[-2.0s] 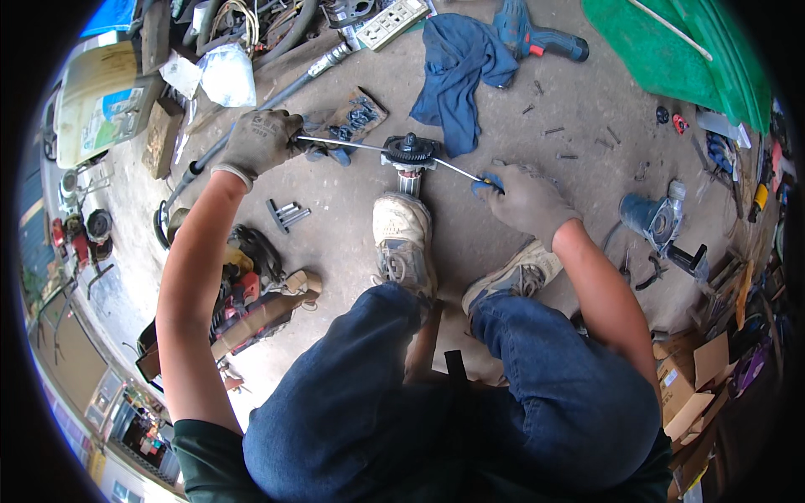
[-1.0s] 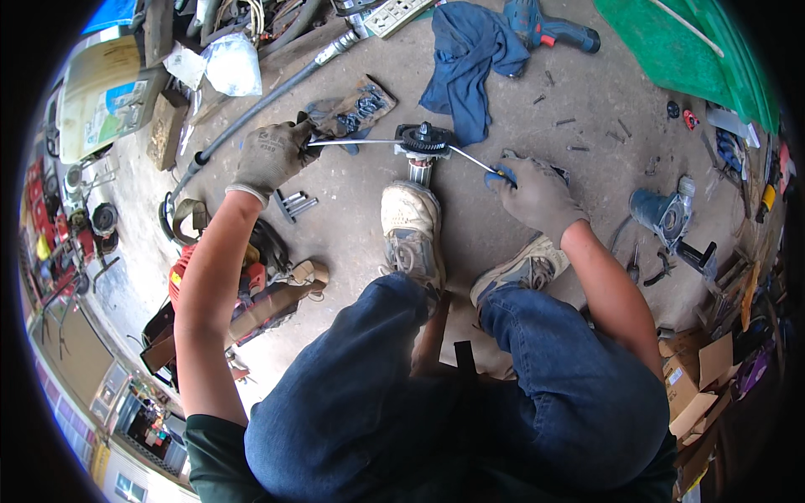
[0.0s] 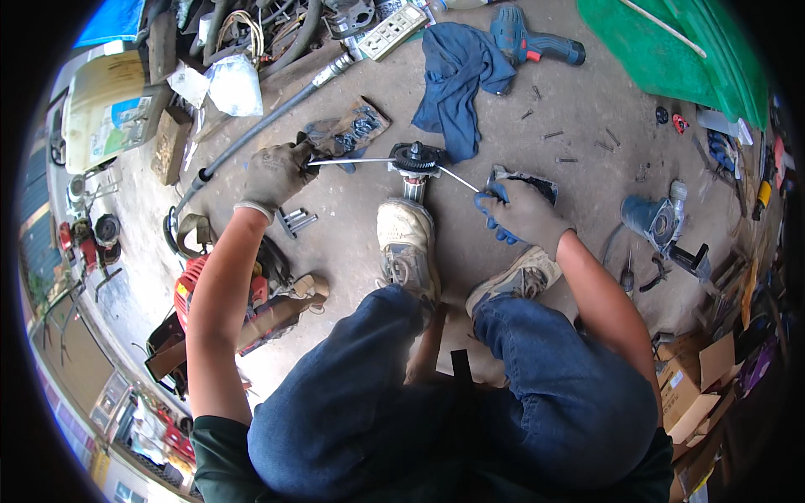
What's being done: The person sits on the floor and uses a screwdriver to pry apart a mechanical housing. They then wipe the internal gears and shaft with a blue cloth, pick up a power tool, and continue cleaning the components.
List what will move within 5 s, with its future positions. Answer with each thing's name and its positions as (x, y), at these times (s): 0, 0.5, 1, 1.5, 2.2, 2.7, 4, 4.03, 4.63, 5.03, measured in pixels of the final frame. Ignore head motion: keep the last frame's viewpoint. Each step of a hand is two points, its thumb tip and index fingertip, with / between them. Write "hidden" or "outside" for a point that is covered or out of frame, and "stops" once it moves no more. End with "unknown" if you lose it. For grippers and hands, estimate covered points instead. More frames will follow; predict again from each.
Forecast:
long screwdriver with dark handle: (322, 162) (321, 166) (320, 155) (320, 151) (319, 151) (332, 173) (315, 179) stops
yellow-handled screwdriver: (481, 192) (474, 196) (481, 193) (479, 192) (479, 189) (464, 189) (491, 101) (491, 103) (489, 115) (515, 113)
round toothed gear with bearing: (416, 156) (415, 156) (416, 155) (418, 155) (417, 154) (425, 119) (418, 121) stops
left hand: (313, 167)/(306, 155) (313, 172)/(306, 161) (310, 162)/(305, 145) (310, 159)/(304, 143) (310, 155)/(302, 143) (330, 183)/(316, 179) (377, 102)/(372, 86) (396, 93)/(395, 79) (446, 98)/(449, 69) (435, 78)/(441, 59)
right hand: (478, 199)/(487, 210) (471, 204)/(486, 222) (480, 199)/(496, 218) (480, 198)/(493, 216) (478, 192)/(495, 212) (462, 195)/(470, 212) (492, 114)/(507, 114) (492, 115)/(506, 116) (486, 125)/(492, 119) (520, 128)/(531, 123)

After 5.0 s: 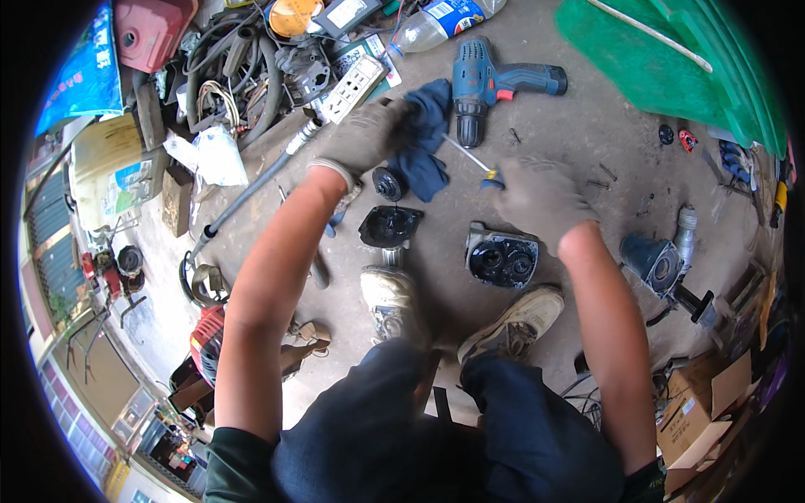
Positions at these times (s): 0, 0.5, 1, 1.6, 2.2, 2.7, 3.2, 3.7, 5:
yellow-handled screwdriver: (485, 170) (600, 239) (603, 245) stops
blue cloth: (420, 136) (388, 131) (381, 124) (372, 117) (454, 118) (394, 154) (408, 145) (429, 139) (419, 232)
greasy gear housing half with metal neck: (391, 231) (391, 231) (391, 231) (391, 231) (391, 231) (391, 231) (398, 232) (359, 241) (336, 268)
left hand: (402, 136)/(407, 112) (359, 153)/(364, 111) (346, 120)/(345, 105) (338, 130)/(347, 124) (330, 140)/(336, 128) (318, 204)/(325, 198) (401, 267)/(381, 237) (359, 251)/(366, 222) (316, 257)/(334, 230)
right hand: (491, 187)/(506, 175) (588, 248)/(598, 243) (468, 200)/(473, 188) (408, 132)/(419, 108) (484, 120)/(466, 94) (388, 198)/(386, 160) (401, 168)/(408, 131) (420, 160)/(441, 119) (395, 251)/(407, 244)

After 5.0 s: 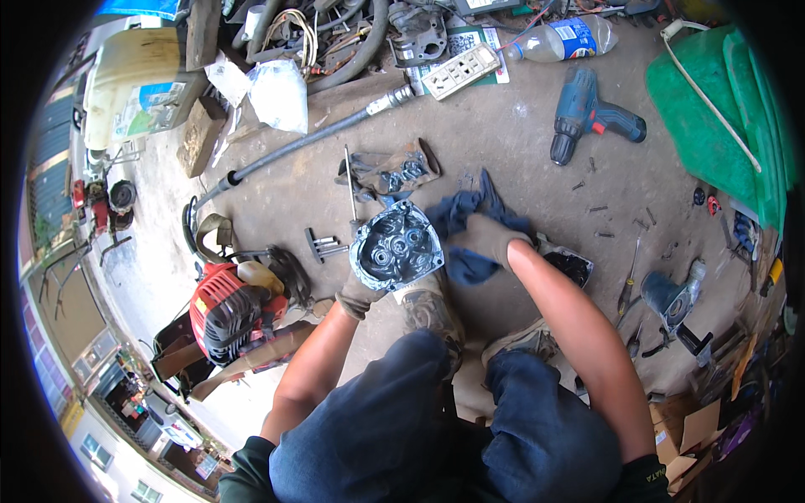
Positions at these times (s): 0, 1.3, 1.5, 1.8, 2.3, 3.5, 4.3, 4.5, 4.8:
blue cloth: (474, 229) (467, 207) (458, 220) (481, 209) (522, 245) (695, 493) (697, 487) (691, 486) outside
greasy gear housing half with metal neck: (396, 248) (379, 235) (384, 228) (391, 224) (440, 203) (587, 331) stops
left hand: (372, 232)/(398, 207) (397, 245)/(398, 223) (406, 243)/(405, 218) (408, 240)/(413, 218) (450, 222)/(445, 196) outside/(716, 433) (662, 501)/(723, 424) (660, 498)/(729, 431) outside/(697, 472)
right hand: (450, 243)/(458, 237) (454, 196)/(466, 168) (452, 239)/(462, 217) (461, 179)/(471, 149) (533, 248)/(525, 226) unknown

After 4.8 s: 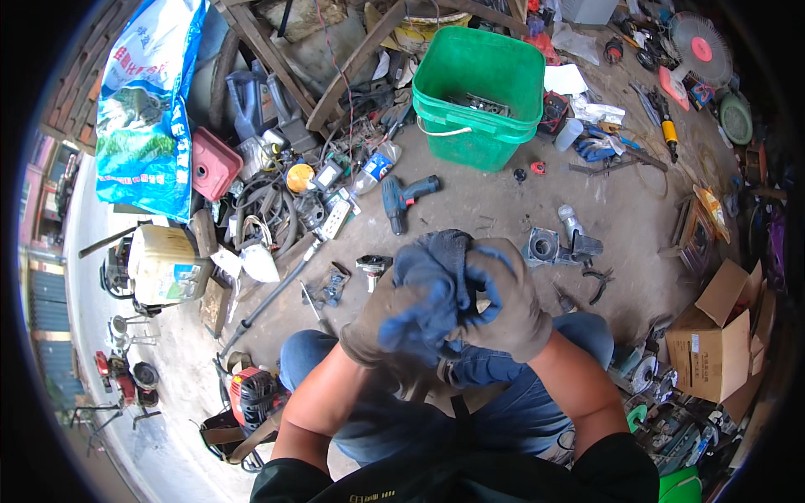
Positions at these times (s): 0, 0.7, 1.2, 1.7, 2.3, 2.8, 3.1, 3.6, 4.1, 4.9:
round toothed gear with bearing: hidden hidden hidden (430, 269) (416, 237) (437, 265) (419, 252) (415, 261) (410, 244) (444, 261)
blue cloth: (436, 277) (444, 259) (432, 265) (443, 263) (440, 256) (436, 264) (424, 261) (423, 278) (414, 258) (409, 260)
left hand: (438, 294)/(452, 258) (442, 297)/(443, 251) (445, 305)/(449, 253) (397, 272)/(446, 232) (378, 243)/(421, 211) (440, 326)/(427, 224) (415, 284)/(424, 220) (385, 249)/(424, 239) (397, 261)/(416, 222) (389, 263)/(417, 240)
right hand: (439, 327)/(457, 255) (463, 296)/(463, 272) (474, 264)/(473, 219) (493, 244)/(483, 220) (474, 263)/(478, 209) (454, 256)/(450, 219) (449, 289)/(442, 248) (469, 316)/(439, 304) (437, 290)/(430, 246) (465, 270)/(450, 217)

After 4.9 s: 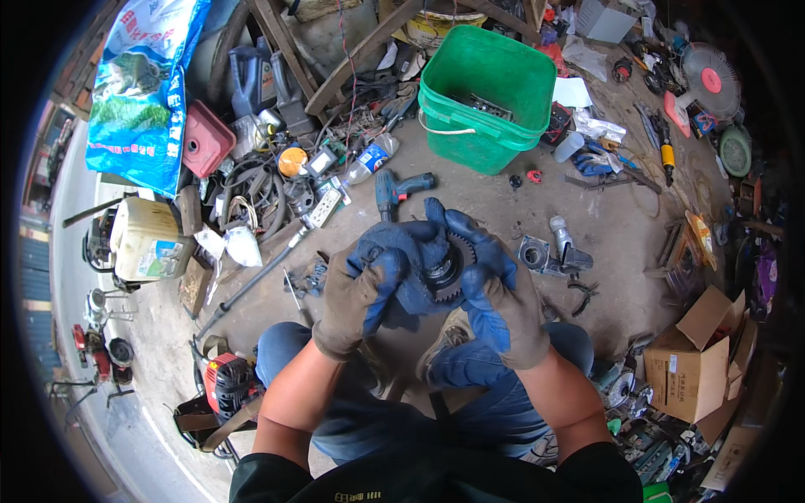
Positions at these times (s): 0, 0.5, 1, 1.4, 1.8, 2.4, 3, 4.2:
round toothed gear with bearing: (445, 265) (443, 258) (464, 260) (458, 255) (453, 251) (474, 239) (457, 245) (471, 293)
blue cloth: (409, 262) (413, 266) (419, 269) (427, 265) (429, 263) (426, 267) (415, 254) (424, 298)
left hand: (390, 264)/(417, 240) (350, 225)/(411, 215) (372, 247)/(434, 225) (416, 270)/(419, 244) (422, 284)/(428, 254) (399, 252)/(404, 227) (405, 276)/(422, 231) (426, 296)/(427, 263)
right hand: (470, 279)/(453, 220) (481, 257)/(457, 214) (481, 265)/(467, 212) (430, 312)/(439, 246) (453, 285)/(463, 215) (505, 252)/(464, 210) (463, 292)/(455, 203) (500, 315)/(454, 240)

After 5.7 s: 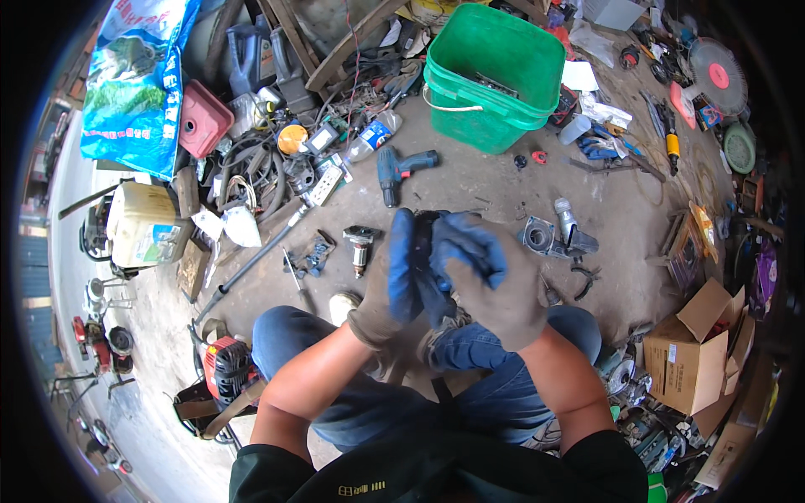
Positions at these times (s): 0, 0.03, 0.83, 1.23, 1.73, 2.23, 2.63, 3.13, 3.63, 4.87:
round toothed gear with bearing: (424, 241) (428, 237) (414, 244) (410, 252) (397, 236) (388, 239) (397, 234) (397, 250) (400, 240) hidden
blue cloth: (440, 264) (442, 259) (464, 256) (445, 251) (422, 250) (423, 252) (429, 239) (453, 252) (433, 251) (443, 231)
left hand: (398, 217)/(449, 221) (400, 218)/(446, 220) (385, 207)/(441, 224) (395, 214)/(441, 218) (361, 213)/(422, 216) (358, 212)/(412, 217) (354, 214)/(406, 212) (366, 216)/(431, 222) (362, 219)/(408, 216) (425, 233)/(407, 181)
right hand: (459, 245)/(463, 214) (451, 249)/(457, 218) (466, 247)/(471, 215) (450, 269)/(440, 233) (419, 289)/(419, 255) (423, 291)/(415, 261) (418, 284)/(423, 245) (454, 223)/(460, 198) (423, 278)/(431, 253) (457, 261)/(466, 234)

